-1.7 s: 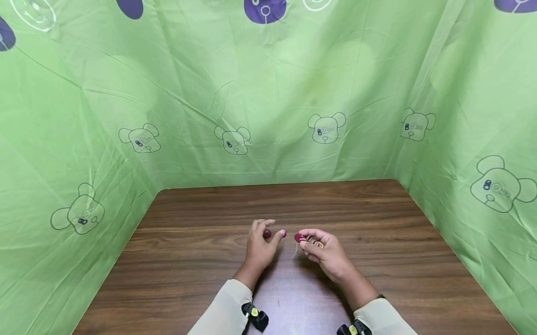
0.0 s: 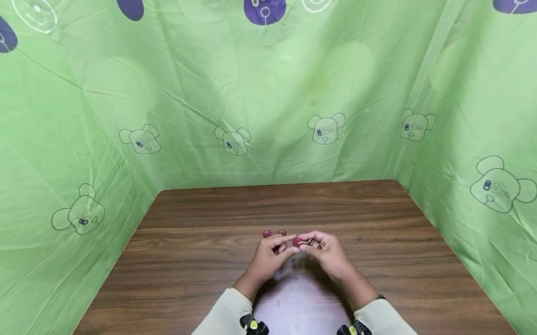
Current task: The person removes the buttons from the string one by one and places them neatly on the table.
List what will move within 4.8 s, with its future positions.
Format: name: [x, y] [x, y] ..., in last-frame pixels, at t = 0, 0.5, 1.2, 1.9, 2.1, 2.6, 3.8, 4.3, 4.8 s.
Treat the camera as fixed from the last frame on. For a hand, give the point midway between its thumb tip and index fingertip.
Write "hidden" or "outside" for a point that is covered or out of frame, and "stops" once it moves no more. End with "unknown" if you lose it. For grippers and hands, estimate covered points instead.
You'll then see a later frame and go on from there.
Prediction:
maroon button: [297, 242] [296, 242] [295, 242] [294, 241] [294, 241] [293, 241] [285, 235] stops
left hand: [297, 246] [297, 248] [296, 247] [295, 247] [294, 246] [294, 245] [285, 239] [283, 234] [287, 235]
right hand: [299, 246] [298, 246] [299, 245] [300, 246] [300, 246] [301, 246] [308, 241] stops

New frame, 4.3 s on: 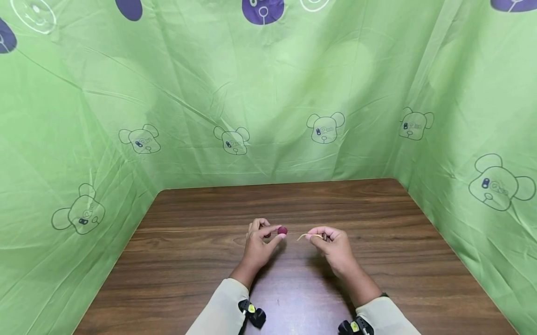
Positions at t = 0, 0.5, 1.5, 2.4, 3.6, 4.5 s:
maroon button: [282, 231] [284, 231] [293, 232] stops
left hand: [282, 233] [286, 234] [295, 234] [296, 234] [296, 234] [289, 232]

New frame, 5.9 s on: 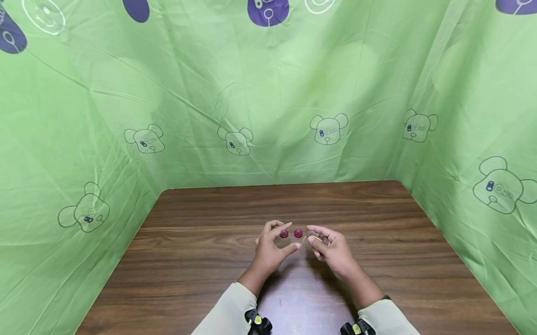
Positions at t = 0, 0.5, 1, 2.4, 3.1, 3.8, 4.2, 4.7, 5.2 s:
clear grey button: hidden hidden [305, 238] [299, 241] [297, 241] [292, 240] [287, 239] [279, 237] [273, 236]
left hand: [296, 236] [296, 237] [296, 240] [300, 246] [298, 245] [292, 244] [288, 243] [280, 241] [273, 240]
right hand: [307, 235] [307, 239] [305, 238] [302, 245] [301, 244] [304, 243] stops

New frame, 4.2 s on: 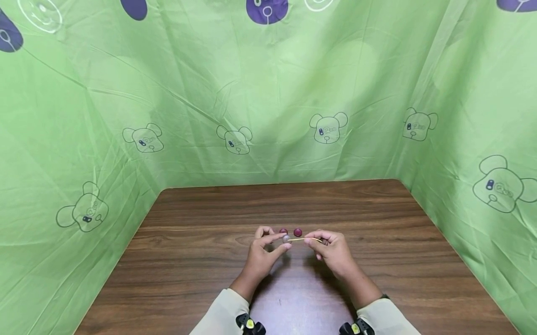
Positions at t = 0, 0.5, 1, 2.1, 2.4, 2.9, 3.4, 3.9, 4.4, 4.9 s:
clear grey button: [286, 238] [279, 236] [273, 235] [269, 241] stops
left hand: [287, 242] [279, 241] [272, 239] [269, 244] stops

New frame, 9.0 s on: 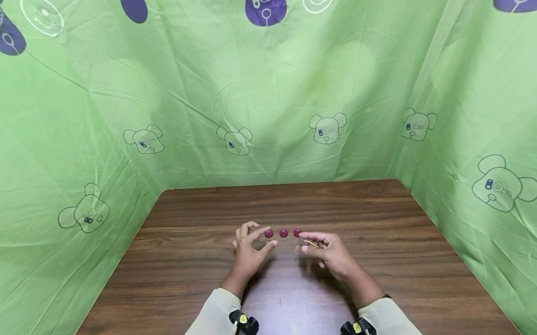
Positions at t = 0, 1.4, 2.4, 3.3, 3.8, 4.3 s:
clear grey button: [305, 242] [299, 243] [297, 244] [293, 242] [290, 241] [286, 240]
left hand: [273, 238] [296, 246] [298, 248] [295, 246] [291, 245] [287, 244]

